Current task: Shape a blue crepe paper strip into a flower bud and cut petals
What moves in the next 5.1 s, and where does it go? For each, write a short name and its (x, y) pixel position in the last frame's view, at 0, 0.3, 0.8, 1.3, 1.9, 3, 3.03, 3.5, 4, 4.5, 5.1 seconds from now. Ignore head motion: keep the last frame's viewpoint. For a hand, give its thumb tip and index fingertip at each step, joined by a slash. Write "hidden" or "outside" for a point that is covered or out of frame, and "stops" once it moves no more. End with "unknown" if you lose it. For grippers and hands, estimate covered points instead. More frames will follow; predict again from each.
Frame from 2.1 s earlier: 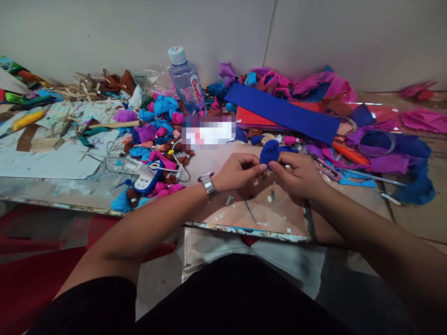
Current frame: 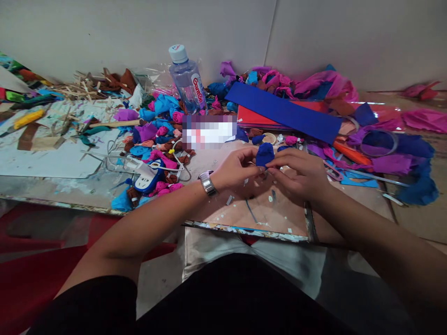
left hand: (270, 171)/(265, 163) (273, 173)/(267, 165) (268, 169)/(266, 165) (268, 167)/(266, 166) (263, 167)/(265, 167) (261, 173)/(267, 156) (261, 173)/(267, 155) (272, 170)/(266, 153) stops
right hand: (270, 170)/(266, 169) (269, 169)/(267, 168) (268, 167)/(266, 166) (268, 167)/(267, 167) (268, 167)/(269, 168) (267, 165)/(281, 154) (268, 165)/(282, 153) (270, 164)/(285, 149) (269, 164)/(284, 151) (272, 164)/(286, 151) (271, 167)/(281, 155)

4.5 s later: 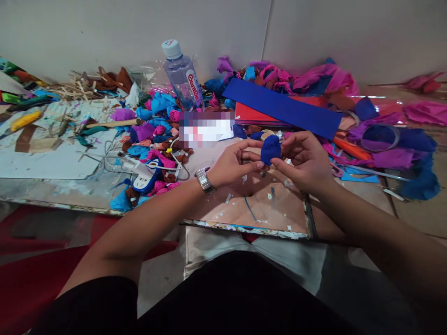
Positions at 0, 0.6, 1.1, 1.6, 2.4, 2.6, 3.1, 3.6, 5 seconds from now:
blue crepe paper flower bud: (270, 150) (270, 151) (269, 152) (271, 152) (266, 154) (263, 155) (262, 155) (258, 153) (257, 156)
left hand: (270, 167)/(265, 147) (269, 166)/(264, 148) (270, 165)/(264, 150) (270, 167)/(265, 146) (272, 168)/(263, 169) (273, 168)/(266, 165) (271, 165)/(267, 162) (269, 159)/(264, 160) (266, 164)/(263, 159)
right hand: (270, 161)/(284, 147) (269, 164)/(279, 152) (266, 167)/(278, 152) (267, 164)/(283, 143) (264, 163)/(270, 159) (265, 162)/(270, 159) (266, 162)/(270, 158) (263, 163)/(266, 158) (266, 163)/(264, 158)

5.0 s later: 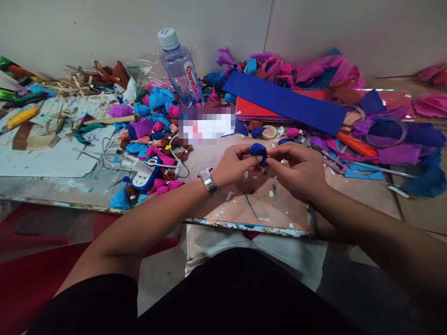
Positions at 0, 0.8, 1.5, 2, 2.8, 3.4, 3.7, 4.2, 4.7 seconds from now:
blue crepe paper flower bud: (258, 153) (258, 154) (259, 152) (267, 154) (269, 150) (275, 152) (277, 152) (273, 162) (272, 167)
left hand: (268, 161)/(265, 156) (267, 149)/(263, 151) (268, 161)/(262, 145) (270, 169)/(267, 143) (271, 164)/(265, 143) (270, 163)/(262, 144) (272, 163)/(264, 149) (263, 170)/(263, 147) (270, 162)/(261, 146)

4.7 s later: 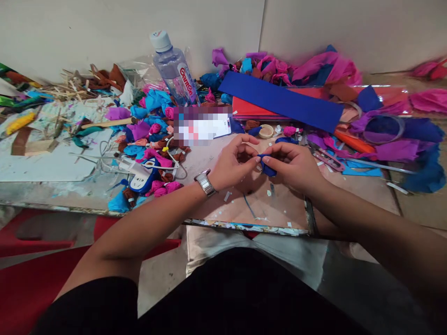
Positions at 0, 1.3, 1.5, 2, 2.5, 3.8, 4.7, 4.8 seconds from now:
blue crepe paper flower bud: (268, 167) (267, 165) (268, 164) (268, 159) (270, 160) (274, 147) (256, 152) (256, 153)
left hand: (266, 162)/(257, 146) (266, 160)/(256, 150) (266, 158)/(258, 150) (262, 152)/(252, 150) (261, 153)/(252, 152) (267, 161)/(257, 150) (265, 164)/(259, 148) (266, 168)/(263, 151)
right hand: (261, 158)/(263, 157) (264, 163)/(259, 159) (265, 163)/(259, 158) (259, 169)/(260, 153) (261, 167)/(257, 156) (261, 161)/(262, 159) stops

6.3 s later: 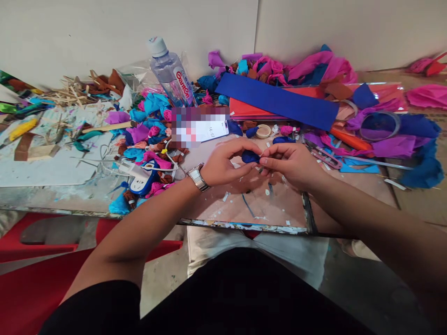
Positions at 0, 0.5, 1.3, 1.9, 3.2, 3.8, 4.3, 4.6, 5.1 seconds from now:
blue crepe paper flower bud: (250, 157) (251, 158) (256, 154) (254, 158) (266, 147) (267, 147) (266, 151) (267, 162) (271, 156)
left hand: (259, 170)/(262, 155) (261, 172)/(261, 154) (262, 170)/(266, 145) (261, 168)/(264, 159) (262, 160)/(256, 158) (263, 160)/(255, 157) (262, 162)/(256, 155) (261, 162)/(259, 158) (265, 172)/(259, 173)
right hand: (257, 161)/(261, 160) (258, 162)/(260, 159) (263, 160)/(263, 158) (254, 171)/(256, 173) (255, 164)/(262, 166) (259, 162)/(265, 164) (260, 161)/(262, 163) (264, 162)/(261, 161) (263, 177)/(259, 164)

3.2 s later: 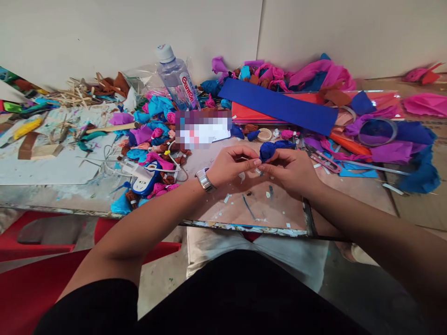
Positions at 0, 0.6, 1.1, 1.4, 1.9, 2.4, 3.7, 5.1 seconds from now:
blue crepe paper flower bud: (267, 151) (269, 150) (267, 154) (268, 165) (272, 159) (276, 170) (269, 152) (189, 145)
left hand: (263, 163)/(257, 161) (264, 163)/(256, 160) (264, 165)/(257, 158) (263, 165)/(261, 161) (266, 175)/(261, 176) (267, 182)/(260, 182) (264, 160)/(258, 159) (269, 236)/(249, 217)
right hand: (256, 167)/(263, 169) (261, 165)/(266, 167) (261, 164)/(263, 166) (265, 165)/(262, 164) (264, 179)/(260, 167) (267, 186)/(262, 173) (260, 163)/(264, 158) (194, 154)/(198, 158)

